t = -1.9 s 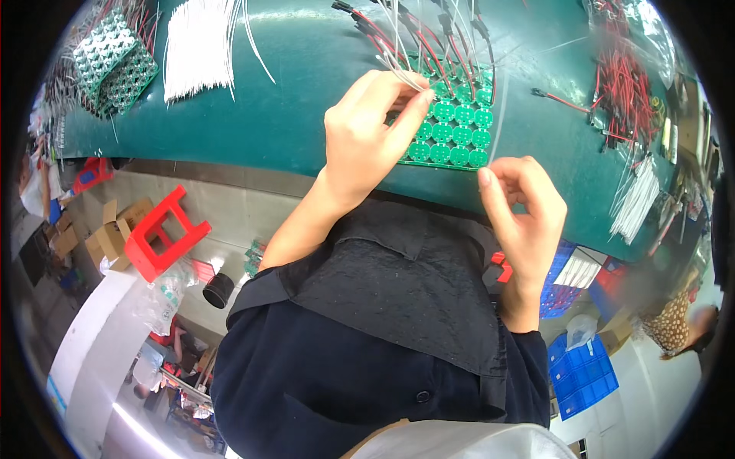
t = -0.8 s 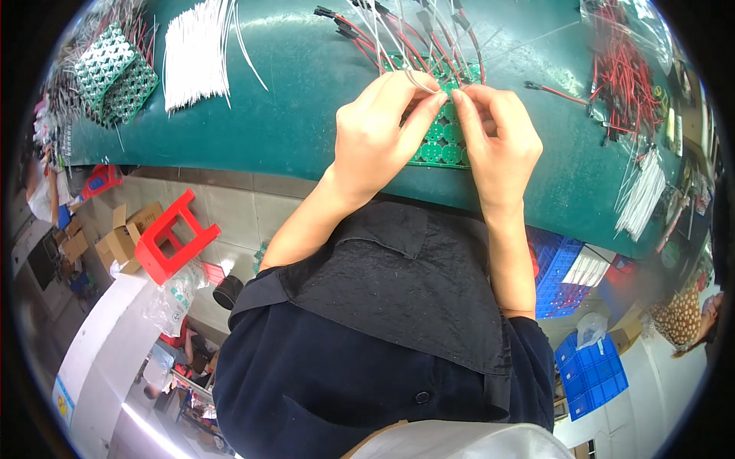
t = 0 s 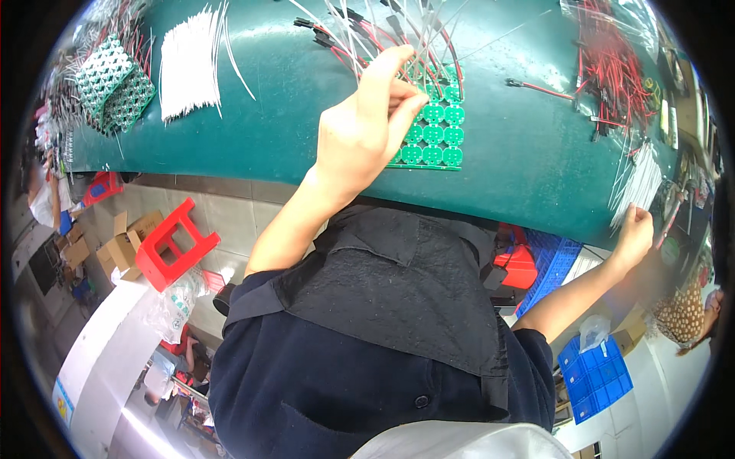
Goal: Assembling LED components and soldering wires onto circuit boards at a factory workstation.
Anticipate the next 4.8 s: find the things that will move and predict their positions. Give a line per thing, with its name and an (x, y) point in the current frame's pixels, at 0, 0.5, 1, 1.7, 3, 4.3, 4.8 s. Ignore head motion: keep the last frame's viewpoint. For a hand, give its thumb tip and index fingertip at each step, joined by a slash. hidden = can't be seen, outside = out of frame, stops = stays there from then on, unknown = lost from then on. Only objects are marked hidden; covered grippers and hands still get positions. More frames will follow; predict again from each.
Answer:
small bunch of white wires: (413, 55) (404, 67) (445, 57) (434, 66) hidden hidden hidden
thin grey-white wire: hidden (650, 201) (534, 95) (518, 86) hidden hidden hidden
red-black connector wire: (540, 90) (540, 90) (540, 90) (540, 90) (411, 115) (421, 109) (431, 86)
red-black connector wire: hidden hidden hidden hidden hidden (549, 107) (522, 123)
left hand: (418, 97)/(406, 49) (436, 97)/(433, 84) (444, 97)/(442, 65) (429, 109)/(428, 84) (441, 138)/(438, 117) (436, 110)/(438, 104) (444, 104)/(436, 92)
right hand: (634, 204)/(638, 211) (657, 211)/(656, 209) (476, 101)/(485, 98) (464, 102)/(473, 96) (460, 149)/(469, 139) (553, 138)/(559, 119) (532, 154)/(537, 132)

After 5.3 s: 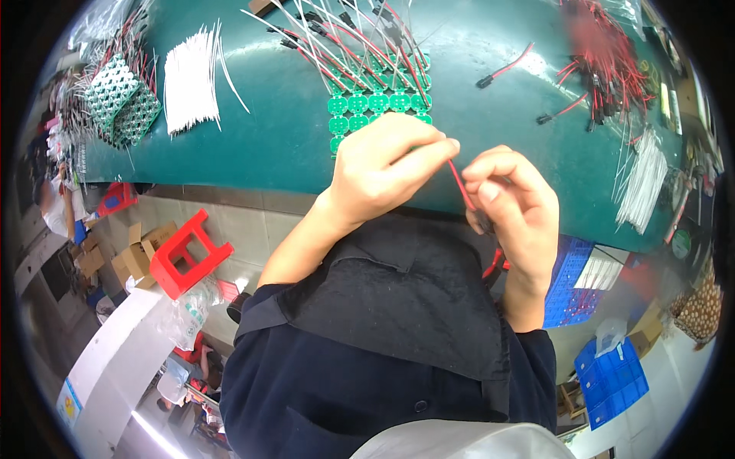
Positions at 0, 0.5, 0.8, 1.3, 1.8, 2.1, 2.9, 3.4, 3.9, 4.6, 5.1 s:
red-black connector wire: (462, 186) (360, 108) (364, 105) (370, 111) (386, 85) (391, 78) stops
red-black connector wire: (506, 69) (506, 69) (506, 87) (556, 87) (474, 105) (383, 123) (338, 108) (345, 110) (361, 81) (373, 78) (373, 78)
red-black connector wire: (563, 111) (563, 111) (563, 111) (563, 111) (563, 111) (563, 111) (563, 111) (541, 92) (543, 119) (330, 122) (313, 113)
left hand: (438, 156)/(455, 148) (409, 128)/(405, 109) (399, 110)/(396, 101) (399, 112)/(395, 103) (410, 109)/(389, 101) (385, 123)/(381, 106) (376, 109)/(369, 98) (378, 106)/(373, 97) (386, 101)/(367, 90) (376, 131)/(365, 114) (350, 107)/(343, 96)
right hand: (487, 176)/(475, 164) (441, 139)/(432, 124) (528, 96)/(521, 77) (549, 100)/(557, 97) (481, 134)/(479, 122) (425, 149)/(426, 141) (588, 124)/(577, 87) (559, 104)/(564, 100) (532, 143)/(528, 121) (423, 128)/(422, 119) (576, 81)/(581, 73)

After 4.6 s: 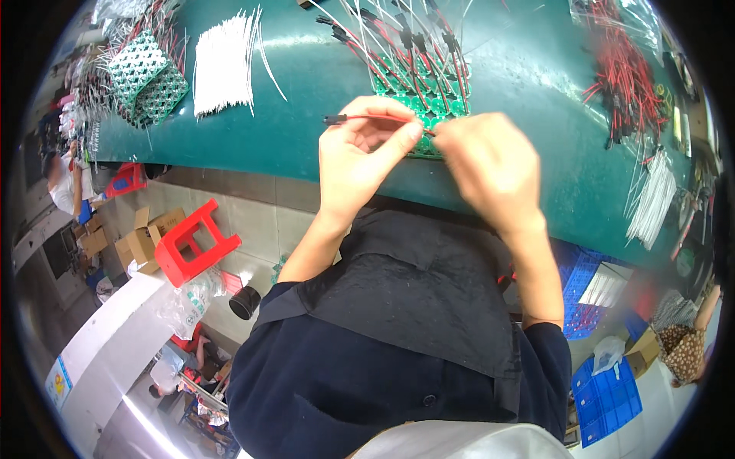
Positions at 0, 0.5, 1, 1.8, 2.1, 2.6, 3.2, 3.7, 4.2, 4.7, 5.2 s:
red-black connector wire: (379, 117) (356, 107) (359, 107) (372, 108) (389, 77) (394, 83) (394, 83) (394, 83) (394, 83) (394, 83) hidden
red-black connector wire: hidden hidden hidden hidden (560, 197) (443, 128) (363, 97) (367, 84) (354, 90) (359, 84) (367, 72)
left hand: (417, 131)/(408, 113) (391, 105)/(385, 95) (392, 107)/(385, 96) (399, 107)/(390, 98) (404, 101)/(379, 80) (428, 163)/(428, 149) (382, 108)/(378, 98) (384, 106)/(378, 97) (383, 106)/(377, 99) (390, 108)/(381, 99) (383, 103)/(366, 96)
right hand: (461, 133)/(462, 124) (598, 101)/(603, 94) (592, 116)/(592, 103) (583, 129)/(581, 113) (594, 153)/(583, 138) (486, 93)/(467, 77) (638, 175)/(630, 153) unknown

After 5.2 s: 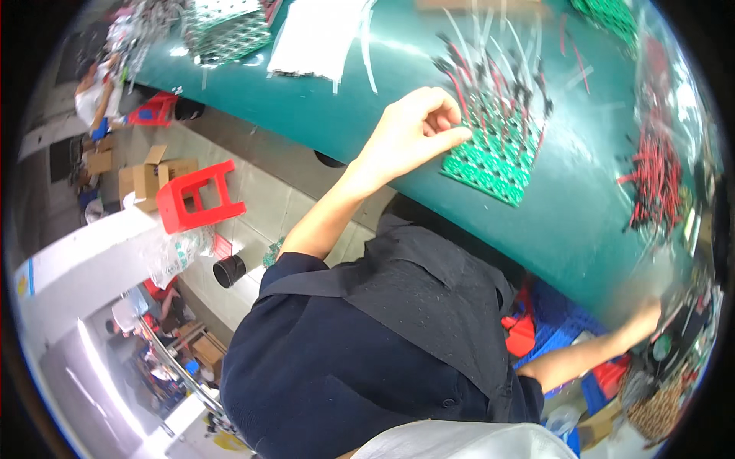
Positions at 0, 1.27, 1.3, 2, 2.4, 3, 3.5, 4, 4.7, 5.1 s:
small bunch of white wires: hidden (363, 50) (368, 55) (416, 94) (432, 98) (450, 106) (441, 106) (444, 105) (484, 109) (468, 121)
bunch of thin grey-white wires: hidden (614, 244) (610, 238) (523, 144) (520, 145) (542, 152) (529, 143) (553, 160) (555, 153) (546, 148)
left hand: (462, 130)/(449, 118) (364, 54)/(367, 46) (374, 63)/(373, 50) (444, 130)/(443, 117) (449, 133)/(448, 120) (451, 133)/(452, 121) (459, 137)/(461, 122) (463, 137)/(463, 126) (469, 137)/(474, 117) (479, 145)/(478, 133)
right hand: (647, 293)/(650, 296) (618, 250)/(621, 242) (606, 237)/(611, 230) (481, 142)/(487, 137) (479, 143)/(486, 137) (496, 148)/(505, 142) (490, 144)/(499, 139) (512, 155)/(523, 148) (507, 151)/(515, 148) (501, 153)/(511, 146)

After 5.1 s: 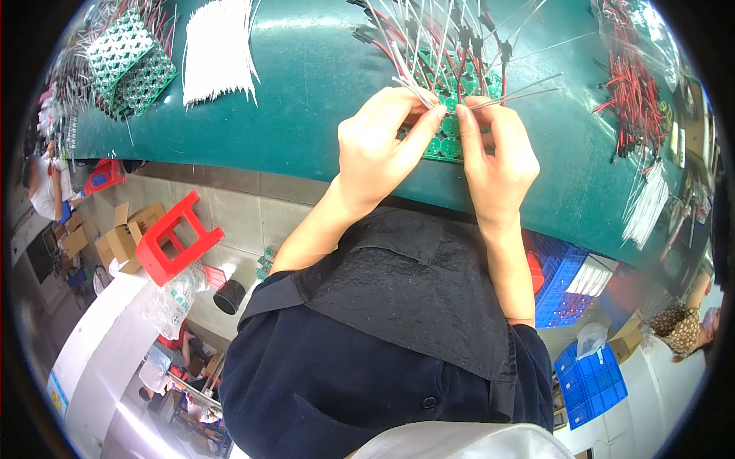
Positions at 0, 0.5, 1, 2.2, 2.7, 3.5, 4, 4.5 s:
small bunch of white wires: (413, 87) (405, 82) (453, 74) (459, 81) (448, 98) (471, 81) (347, 70) (259, 51)
bunch of thin grey-white wires: (511, 95) (534, 107) (543, 113) hidden hidden hidden hidden hidden
thin grey-white wire: hidden hidden hidden hidden (642, 208) (581, 141) (549, 99) (543, 97)
left hand: (434, 111)/(429, 99) (429, 105)/(425, 95) (443, 109)/(442, 85) (461, 112)/(458, 89) (471, 115)/(465, 104) (477, 118)/(476, 86) (406, 87)/(369, 47) (283, 69)/(267, 45)
right hand: (460, 113)/(471, 103) (476, 113)/(490, 94) (489, 114)/(503, 101) (642, 213)/(645, 218) (642, 216)/(643, 220) (547, 137)/(555, 130) (505, 116)/(512, 113) (501, 121)/(509, 116)

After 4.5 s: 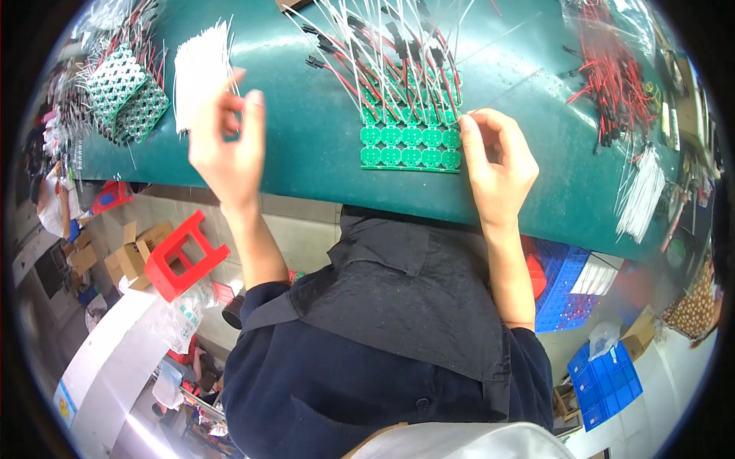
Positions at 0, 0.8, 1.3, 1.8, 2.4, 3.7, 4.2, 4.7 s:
red-black connector wire: hidden (584, 130) (479, 167) (410, 121) (406, 110) (433, 86) stops
red-black connector wire: hidden hidden hidden hidden hidden (425, 132) (399, 130) (380, 116)
left hand: (255, 94)/(238, 74) (434, 153)/(439, 147) (458, 163)/(482, 152) (449, 150)/(443, 123) (433, 116)/(434, 108) (450, 145)/(456, 124) (438, 153)/(436, 132) (415, 115)/(413, 106)
right hand: (465, 121)/(473, 114) (562, 143)/(570, 159) (463, 203)/(476, 216) (459, 156)/(463, 150) (571, 129)/(584, 129) (495, 160)/(487, 145) (461, 154)/(466, 145) (587, 123)/(601, 129)

